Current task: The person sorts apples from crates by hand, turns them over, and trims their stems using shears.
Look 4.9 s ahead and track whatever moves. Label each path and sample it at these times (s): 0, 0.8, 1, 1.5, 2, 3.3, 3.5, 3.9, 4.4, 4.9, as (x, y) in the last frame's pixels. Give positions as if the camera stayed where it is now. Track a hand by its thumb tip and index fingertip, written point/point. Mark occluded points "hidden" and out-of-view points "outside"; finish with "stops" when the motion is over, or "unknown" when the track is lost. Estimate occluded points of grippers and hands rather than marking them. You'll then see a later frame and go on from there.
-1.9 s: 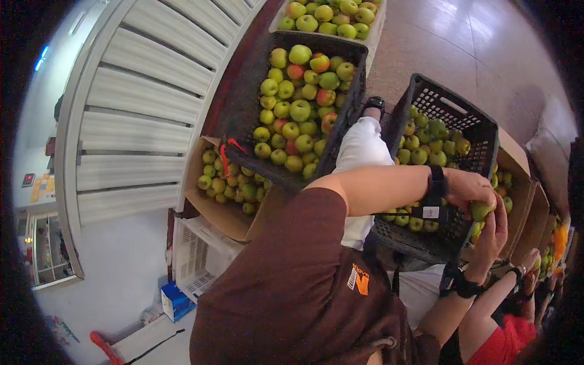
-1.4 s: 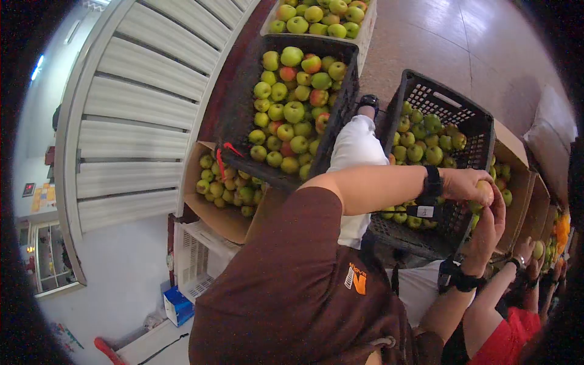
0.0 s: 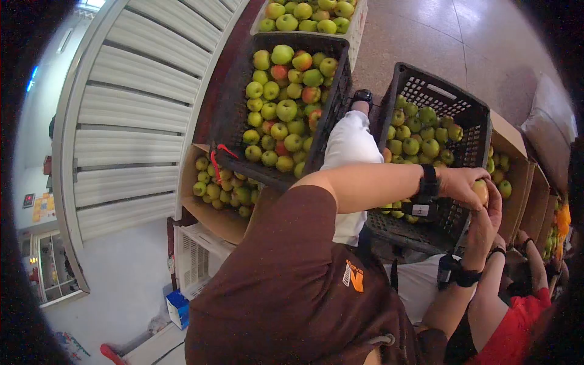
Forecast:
yellow-green apple with an orange blush: (479, 192) (479, 189) (478, 190) (478, 190) (478, 188) (221, 171) (199, 164) (335, 330) (498, 228) (481, 120)
red-handled shears: (217, 155) (217, 155) (217, 155) (217, 155) (217, 155) (209, 159) (188, 146) outside (531, 212) (509, 173)
left hand: (480, 213)/(489, 186) (486, 197)/(494, 186) (484, 200)/(492, 186) (484, 202)/(491, 188) (483, 203)/(490, 188) (217, 165)/(222, 160) (197, 166)/(204, 154) (279, 364)/(397, 286) (503, 240)/(505, 214) (483, 118)/(483, 113)
right hand: (478, 200)/(489, 181) (486, 196)/(493, 177) (485, 195)/(490, 177) (483, 197)/(490, 178) (483, 197)/(491, 178) (447, 242)/(452, 227) (434, 253)/(445, 238) (485, 277)/(520, 233) (522, 198)/(517, 187) (482, 184)/(507, 169)

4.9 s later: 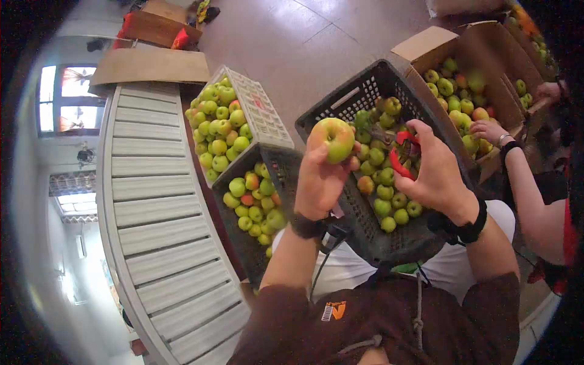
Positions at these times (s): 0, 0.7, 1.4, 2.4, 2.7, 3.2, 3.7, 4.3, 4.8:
yellow-green apple with an orange blush: (331, 141) (338, 143) (333, 145) (339, 149) (342, 152) (343, 152) (349, 155) stops
red-handled shears: (397, 146) (409, 156) (399, 170) (387, 166) (385, 166) (391, 166) stops
left hand: (325, 144)/(334, 125) (321, 137)/(341, 129) (323, 147)/(333, 128) (330, 146)/(330, 135) (335, 149)/(329, 135) (341, 152)/(332, 135) (343, 151)/(339, 136) stops
right hand: (397, 173)/(411, 125) (398, 172)/(392, 156) (402, 174)/(384, 173) (402, 183)/(390, 145) (395, 183)/(390, 150) stops

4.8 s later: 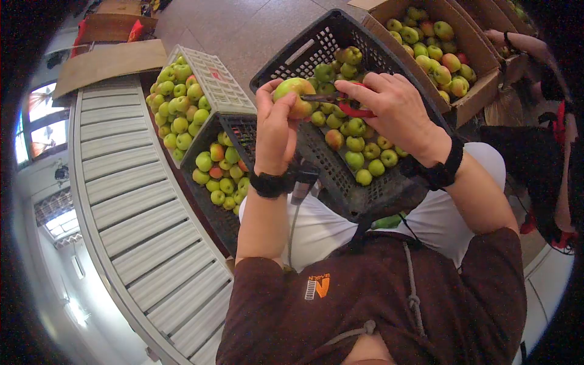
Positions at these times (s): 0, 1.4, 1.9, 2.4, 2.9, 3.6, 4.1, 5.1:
yellow-green apple with an orange blush: (295, 98) (303, 80) (317, 78) (354, 95) (339, 97) (316, 85) stops
red-handled shears: (341, 99) (389, 90) (391, 89) (396, 100) (389, 103) (373, 94) (369, 95) (369, 97)
left hand: (290, 94)/(283, 81) (295, 82)/(302, 64) (302, 73)/(320, 59) (339, 87)/(375, 68) (319, 93)/(367, 70) (302, 84)/(304, 66) (308, 89)/(307, 67) (312, 92)/(303, 66)
right hand: (362, 108)/(344, 84) (379, 78)/(366, 91) (382, 99)/(373, 100) (384, 115)/(372, 113) (413, 126)/(363, 120) (408, 122)/(395, 72) (402, 119)/(387, 75) (403, 120)/(387, 77)

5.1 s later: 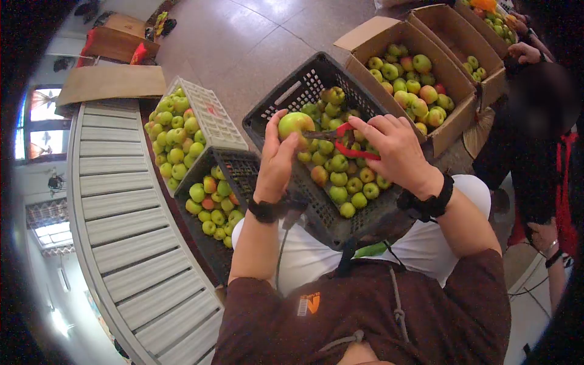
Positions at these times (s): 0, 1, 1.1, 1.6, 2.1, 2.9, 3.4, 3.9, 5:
yellow-green apple with an orange blush: (296, 130) (294, 130) (294, 131) (308, 140) (305, 139) (353, 145) (435, 117) (438, 101) hidden
red-handled shears: (341, 137) (340, 137) (340, 137) (373, 133) (352, 137) (371, 124) (448, 112) (441, 90) (425, 132)
left hand: (294, 134)/(287, 111) (292, 135)/(284, 112) (291, 135)/(285, 113) (301, 138)/(308, 124) (292, 130)/(307, 126) (351, 150)/(351, 125) (314, 95)/(316, 89) (313, 86)/(316, 80) (306, 126)/(303, 125)
right hand: (372, 155)/(356, 119) (370, 152)/(353, 121) (370, 152)/(353, 121) (375, 144)/(370, 129) (363, 155)/(360, 130) (359, 145)/(359, 131) (435, 114)/(438, 115) (435, 96)/(448, 99) (418, 159)/(420, 146)

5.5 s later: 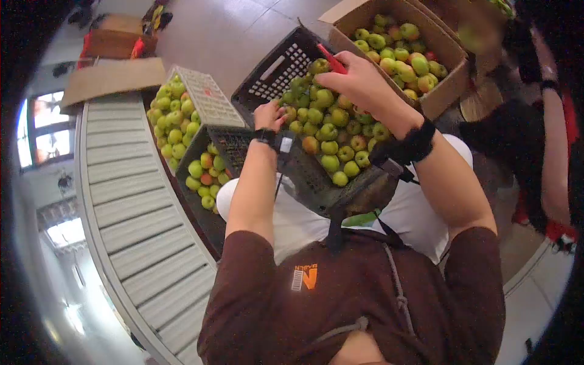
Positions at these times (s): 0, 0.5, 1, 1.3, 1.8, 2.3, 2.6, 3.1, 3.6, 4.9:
red-handled shears: (329, 58) (306, 74) (322, 75) (317, 88) (304, 92) (298, 89) (304, 83) (331, 77) (328, 82) (318, 95)
green apple with a red patch: hidden hidden hidden hidden (206, 158) (183, 141) (184, 110) (300, 87) (306, 90) (273, 88)
left hand: (279, 103)/(278, 104) (295, 95)/(296, 99) (162, 162)/(163, 161) (195, 158)/(192, 155) (219, 148)/(213, 140) (176, 144)/(180, 135) (165, 118)/(185, 97) (292, 85)/(302, 77) (294, 81)/(311, 80) (265, 81)/(265, 75)
right hand: (320, 79)/(332, 72) (294, 89)/(302, 76) (311, 93)/(315, 87) (308, 106)/(314, 100) (301, 107)/(313, 94) (292, 109)/(307, 99) (289, 103)/(300, 95) (314, 95)/(325, 87) (310, 97)/(323, 86) (336, 112)/(335, 82)

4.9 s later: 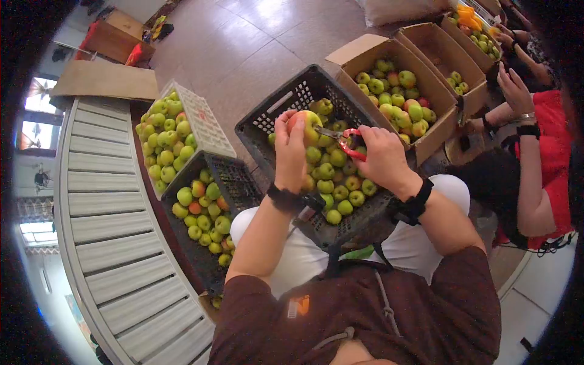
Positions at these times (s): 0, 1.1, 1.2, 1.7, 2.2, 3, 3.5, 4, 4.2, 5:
red-handled shears: (345, 140) (346, 141) (347, 142) (349, 139) (348, 140) (353, 139) (351, 133) (359, 134) (370, 124) (409, 119)
green apple with a red patch: (305, 127) (308, 131) (308, 132) (308, 132) (310, 131) (312, 137) (316, 145) (343, 147) (355, 144) (408, 127)
left hand: (299, 119)/(297, 112) (303, 123)/(301, 117) (302, 123)/(301, 117) (295, 121)/(302, 117) (304, 122)/(303, 115) (305, 129)/(308, 125) (311, 141)/(314, 129) (342, 146)/(341, 135) (354, 139)/(356, 132) (346, 117)/(351, 123)
right hand: (359, 157)/(363, 129) (363, 153)/(365, 141) (361, 154)/(365, 142) (360, 153)/(364, 136) (365, 154)/(367, 138) (357, 149)/(361, 135) (351, 148)/(357, 130) (346, 150)/(344, 142) (362, 142)/(356, 137) (408, 126)/(414, 126)

